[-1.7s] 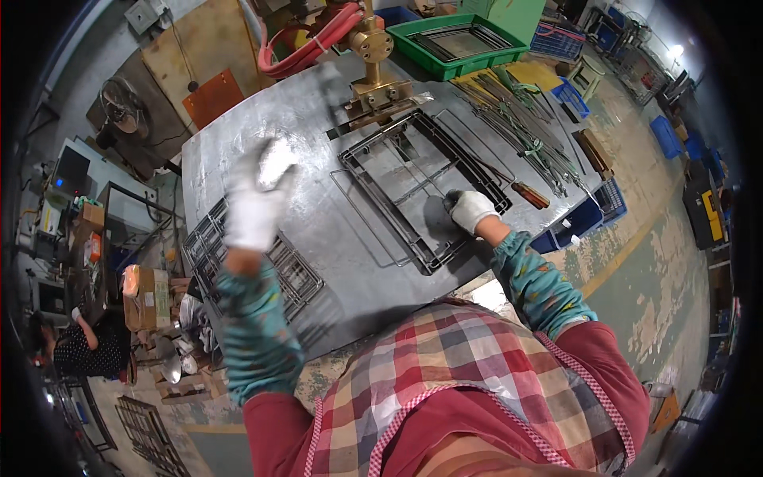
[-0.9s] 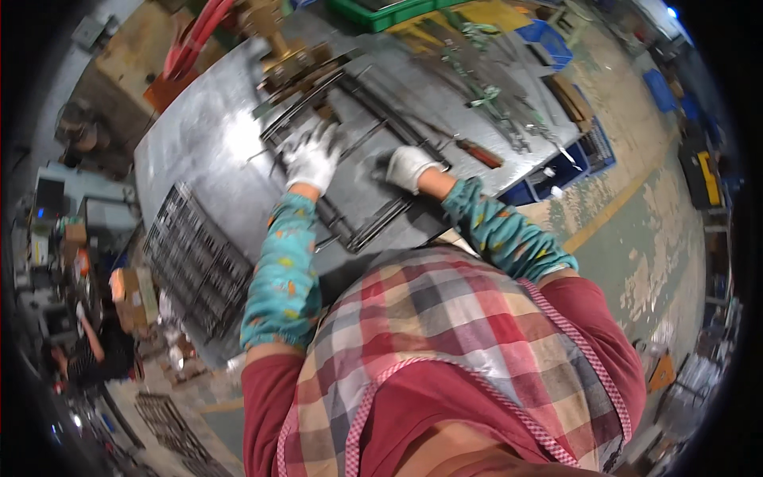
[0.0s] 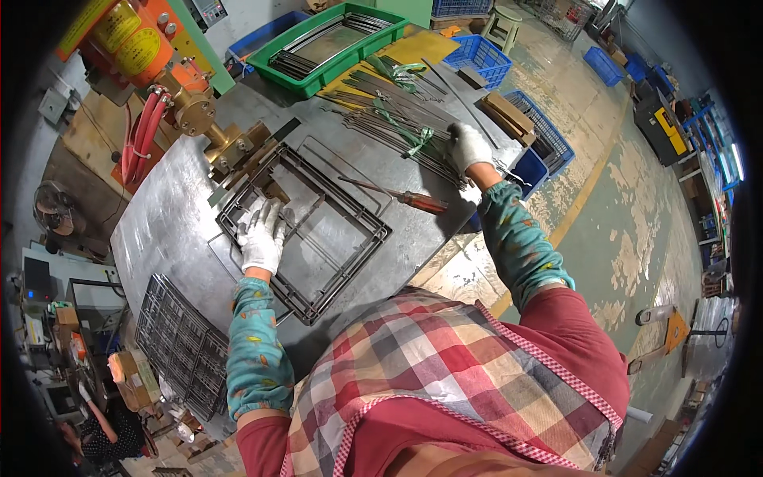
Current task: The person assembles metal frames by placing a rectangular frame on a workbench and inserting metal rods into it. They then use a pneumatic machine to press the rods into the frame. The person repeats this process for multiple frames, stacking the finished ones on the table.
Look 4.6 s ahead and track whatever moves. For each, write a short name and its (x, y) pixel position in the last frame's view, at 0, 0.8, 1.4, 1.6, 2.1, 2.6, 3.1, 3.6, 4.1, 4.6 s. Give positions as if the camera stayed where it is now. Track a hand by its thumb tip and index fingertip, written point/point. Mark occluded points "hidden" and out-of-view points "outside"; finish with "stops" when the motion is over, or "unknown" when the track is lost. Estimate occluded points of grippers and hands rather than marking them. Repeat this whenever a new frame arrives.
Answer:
long thin metal rods: (409, 150) (409, 150) (420, 155) (424, 165) (449, 173) (420, 212) (296, 217) (301, 211) (307, 206) (319, 200)
left hand: (282, 227)/(277, 204) (283, 227)/(277, 204) (284, 223)/(277, 202) (284, 223)/(278, 202) (284, 222)/(277, 201) (289, 221)/(280, 201) (249, 253)/(248, 240) (263, 237)/(253, 220) (271, 235)/(261, 216) (273, 238)/(262, 219)
right hand: (451, 140)/(450, 132) (448, 156)/(455, 151) (469, 179)/(472, 178) (470, 194)/(471, 193) (479, 213)/(485, 208) (416, 257)/(412, 252) (319, 283)/(323, 271) (319, 278)/(325, 271) (330, 258)/(339, 260) (353, 241)/(362, 238)

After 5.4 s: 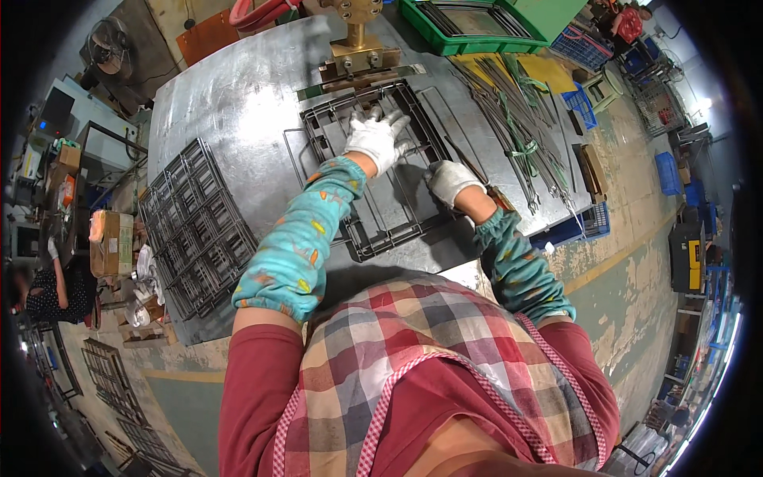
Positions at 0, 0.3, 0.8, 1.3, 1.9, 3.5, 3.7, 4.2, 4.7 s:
short thin metal rod: hidden hidden hidden hidden (521, 105) (536, 119) (510, 126) (404, 152) (380, 150)
small bunch of short metal rods: hidden hidden hidden hidden (524, 104) (538, 117) (512, 121) (401, 132) (377, 129)
left hand: (403, 145)/(402, 118) (399, 142)/(399, 117) (399, 139)/(395, 117) (388, 146)/(385, 123) (378, 153)/(382, 127) (294, 171)/(286, 161) (298, 161)/(290, 149) (309, 169)/(299, 159) (326, 171)/(301, 169)
right hand: (425, 175)/(430, 178) (429, 175)/(431, 178) (439, 164)/(441, 155) (464, 154)/(464, 147) (532, 105)/(535, 105) (544, 135)/(543, 140) (502, 149)/(494, 144) (443, 165)/(441, 160) (427, 136)/(419, 132)

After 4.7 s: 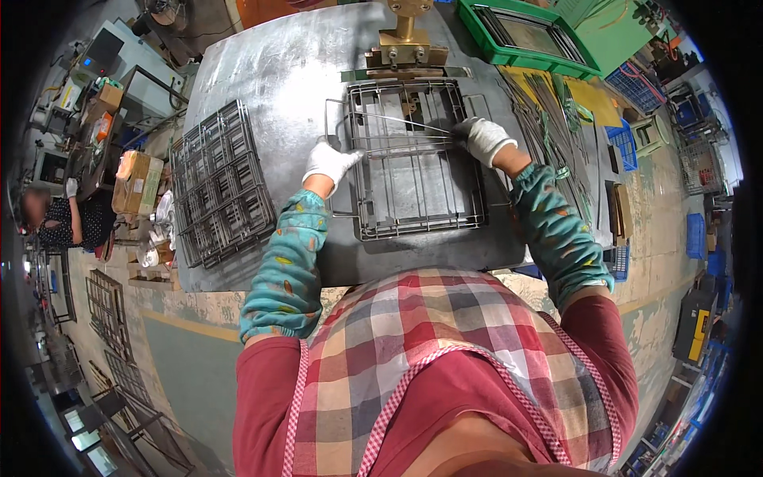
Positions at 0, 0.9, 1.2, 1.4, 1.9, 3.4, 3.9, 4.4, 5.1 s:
rectangular metal frame jig with handles: (415, 153) (415, 153) (412, 155) (401, 152) (404, 151) (416, 156) (412, 152) (406, 143) (406, 108)
short thin metal rod: (411, 144) (415, 149) (408, 149) (398, 143) (398, 135) (417, 154) (413, 149) (408, 142) (407, 104)
small bunch of short metal rods: (412, 123) (492, 112) (522, 142) (526, 147) (517, 151) (491, 121) (486, 113) (480, 105) (473, 64)
left hand: (355, 154)/(332, 147) (357, 152)/(330, 148) (354, 150)/(332, 151) (343, 147)/(328, 149) (348, 141)/(326, 138) (360, 155)/(333, 151) (359, 154)/(334, 149) (355, 141)/(329, 139) (356, 105)/(329, 99)
right hand: (460, 140)/(454, 134) (500, 157)/(505, 157) (524, 176)/(526, 175) (522, 166)/(523, 163) (511, 178)/(511, 173) (485, 142)/(505, 140) (471, 144)/(490, 142) (468, 135)/(488, 137) (461, 96)/(480, 102)

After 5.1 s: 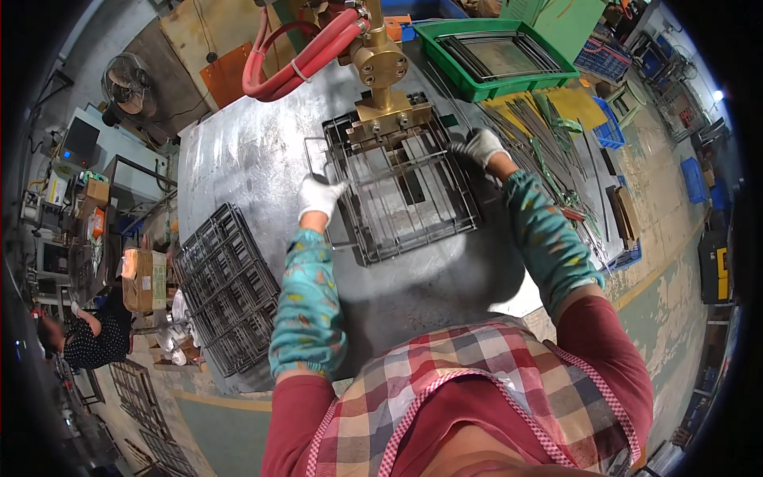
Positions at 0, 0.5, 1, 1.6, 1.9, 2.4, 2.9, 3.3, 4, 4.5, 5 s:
rectangular metal frame jig with handles: (399, 175) (391, 151) stops
short thin metal rod: (398, 169) (391, 144) (390, 143) (390, 144) (392, 144) (392, 143) hidden hidden hidden hidden hidden
small bunch of short metal rods: (454, 107) (442, 91) (444, 89) (445, 92) (445, 93) (448, 96) (413, 163) (402, 148) (396, 157) (402, 169) (400, 167)
left hand: (348, 183)/(318, 179) (339, 156)/(311, 153) (339, 154)/(311, 151) (342, 154)/(311, 154) (341, 156)/(312, 153) (341, 153)/(310, 153) (335, 167)/(323, 170) (333, 171)/(326, 172) (351, 183)/(329, 181) (352, 183)/(328, 180) (350, 180)/(322, 177)
right hand: (450, 147)/(470, 146) (436, 123)/(451, 113) (436, 124)/(452, 108) (437, 123)/(452, 114) (438, 123)/(453, 115) (464, 107)/(473, 109) (440, 171)/(445, 168) (434, 153)/(433, 149) (433, 153)/(429, 149) (456, 154)/(478, 140) (450, 147)/(472, 146)

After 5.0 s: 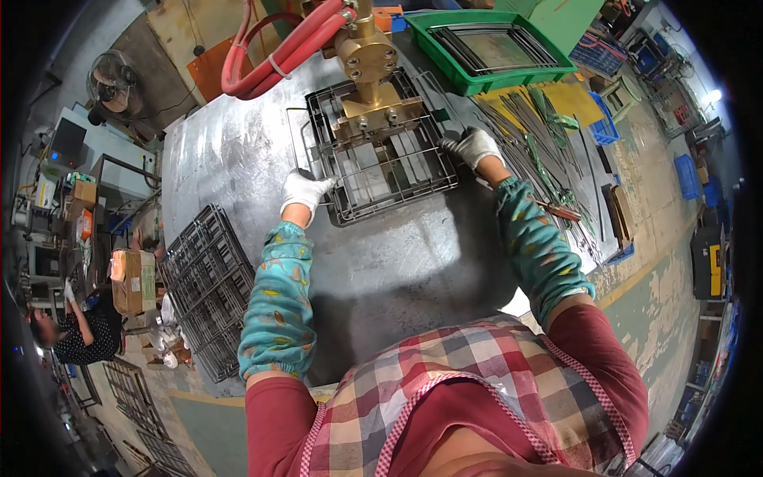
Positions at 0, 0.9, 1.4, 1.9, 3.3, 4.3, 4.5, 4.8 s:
rectangular metal frame jig with handles: (379, 143) (369, 121) (371, 121) (370, 118) (366, 100) (369, 98) (369, 112) (381, 135)
small bunch of short metal rods: (389, 162) (378, 136) (378, 137) (378, 135) hidden hidden hidden (387, 150)
left hand: (336, 176)/(308, 174) (326, 148)/(305, 144) (323, 150)/(302, 147) (326, 148)/(302, 144) (315, 123)/(299, 124) (321, 126)/(302, 125) (320, 140)/(298, 139) (331, 164)/(301, 159)
right hand: (441, 141)/(464, 140) (426, 116)/(448, 109) (427, 116)/(446, 114) (427, 115)/(446, 112) (415, 89)/(438, 94) (418, 91)/(442, 99) (424, 105)/(446, 108) (440, 132)/(462, 137)

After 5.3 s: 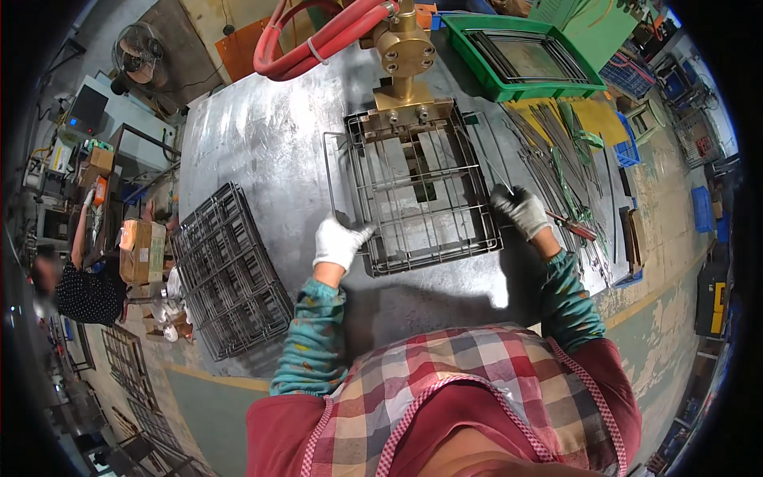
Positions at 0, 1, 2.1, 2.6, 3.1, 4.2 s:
rectangular metal frame jig with handles: (420, 185) (414, 195) (415, 174) (415, 172) (411, 173) (422, 204)
small bunch of short metal rods: (427, 213) (421, 222) (422, 204) (422, 202) (417, 203) (426, 234)
left hand: (372, 227)/(341, 219) (354, 158)/(338, 149) (359, 142)/(341, 135) (353, 140)/(335, 134) (348, 140)/(332, 136) (361, 169)/(337, 160)
right hand: (495, 195)/(510, 188) (440, 137)/(441, 126) (453, 121)/(475, 112) (456, 119)/(477, 117) (452, 119)/(472, 109) (466, 150)/(493, 151)

